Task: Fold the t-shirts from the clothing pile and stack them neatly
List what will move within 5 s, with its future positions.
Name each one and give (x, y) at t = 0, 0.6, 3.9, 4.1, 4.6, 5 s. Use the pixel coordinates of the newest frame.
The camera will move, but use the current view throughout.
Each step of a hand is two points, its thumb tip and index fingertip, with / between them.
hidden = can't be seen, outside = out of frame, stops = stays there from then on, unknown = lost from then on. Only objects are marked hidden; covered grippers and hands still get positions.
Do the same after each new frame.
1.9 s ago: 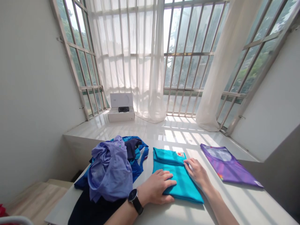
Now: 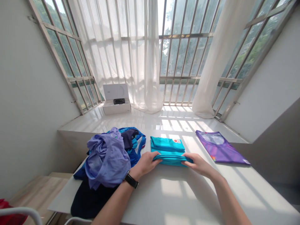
left hand: (161, 160)/(160, 161) (159, 154)/(156, 157) (152, 151)/(149, 153) (150, 149)/(149, 149) (164, 158)/(163, 156) (160, 159)/(159, 153)
right hand: (182, 161)/(182, 164) (184, 156)/(184, 160) (179, 156)/(184, 164) (178, 158)/(188, 167) (175, 166)/(182, 178) (172, 161)/(175, 162)

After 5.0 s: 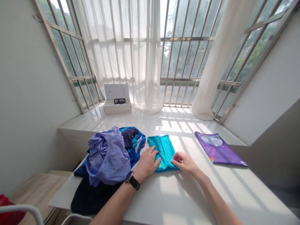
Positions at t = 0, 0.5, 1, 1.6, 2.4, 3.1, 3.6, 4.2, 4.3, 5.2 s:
turquoise t-shirt: (164, 153) (167, 159) (165, 160) (170, 161) (168, 160) (168, 160) (166, 159) (171, 160) (171, 160) (169, 164)
left hand: (159, 158)/(159, 153) (163, 165)/(162, 154) (156, 160)/(162, 154) (161, 158)/(164, 156) (152, 152)/(151, 150) (151, 153)/(154, 150) (152, 153)/(154, 155) (164, 153)/(163, 147) (166, 155)/(166, 147) (166, 157)/(167, 149)
right hand: (171, 160)/(174, 162) (166, 172)/(165, 178) (174, 153)/(176, 149) (178, 151)/(181, 157) (181, 153)/(182, 156) (181, 152)/(182, 150) (178, 153)/(179, 158) (179, 152)/(180, 158) (179, 153)/(180, 158) (170, 160)/(170, 150)

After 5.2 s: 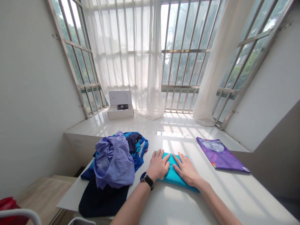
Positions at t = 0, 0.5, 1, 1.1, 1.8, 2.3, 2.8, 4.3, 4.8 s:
turquoise t-shirt: (172, 169) (172, 171) (174, 172) (171, 171) (177, 173) (179, 185) (174, 168) (179, 164) (178, 163)
left hand: (169, 162)/(170, 154) (169, 164)/(169, 155) (168, 164)/(169, 158) (162, 160)/(165, 157) (168, 169)/(168, 160) (175, 200)/(172, 187) (166, 179)/(168, 176) (172, 174)/(176, 169) (172, 174)/(175, 164)
right hand: (173, 165)/(173, 155) (172, 165)/(173, 155) (175, 167)/(180, 157) (175, 167)/(180, 157) (191, 161)/(188, 154) (183, 167)/(179, 168) (176, 156)/(172, 154) (183, 160)/(186, 157) (184, 174)/(191, 170)

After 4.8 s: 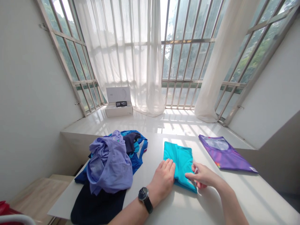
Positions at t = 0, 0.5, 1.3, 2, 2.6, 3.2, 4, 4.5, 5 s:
turquoise t-shirt: (180, 164) (181, 164) (178, 162) (178, 162) (177, 168) (176, 164) (174, 169) (174, 170) (175, 172)
left hand: (173, 176)/(176, 165) (175, 177)/(178, 167) (172, 176)/(177, 166) (172, 175)/(179, 169) (167, 173)/(169, 171) (158, 165)/(163, 164) (158, 164)/(163, 165) (158, 164)/(163, 165) (160, 166)/(163, 169)
right hand: (185, 176)/(193, 171) (185, 177)/(193, 171) (182, 181)/(179, 173) (189, 183)/(181, 172) (173, 174)/(171, 177) (165, 171)/(165, 170) (180, 172)/(179, 167) (183, 177)/(183, 174) (187, 172)/(186, 173)

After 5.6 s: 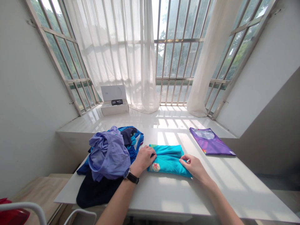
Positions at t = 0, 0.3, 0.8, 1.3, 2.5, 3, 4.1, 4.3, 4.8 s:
turquoise t-shirt: (168, 160) (168, 160) (166, 159) (167, 160) (170, 167) stops
left hand: (155, 155)/(156, 157) (155, 155)/(157, 154) (155, 155)/(158, 154) (155, 155)/(156, 156) (169, 162)/(169, 156) (166, 159)/(165, 150) stops
right hand: (180, 159)/(181, 162) (182, 159)/(183, 162) (178, 156)/(176, 156) (179, 158)/(179, 162) (171, 159)/(172, 150) stops

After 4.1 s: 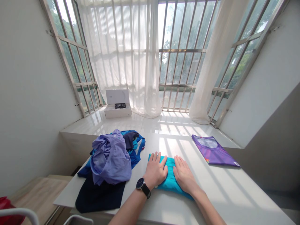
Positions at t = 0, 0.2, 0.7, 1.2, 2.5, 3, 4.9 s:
turquoise t-shirt: (170, 174) (170, 174) (170, 174) (170, 175) (170, 198) (177, 203) (213, 149)
left hand: (167, 166)/(167, 156) (167, 166)/(167, 156) (167, 166)/(167, 156) (167, 166)/(167, 156) outside/(189, 199) (188, 210)/(193, 201) unknown

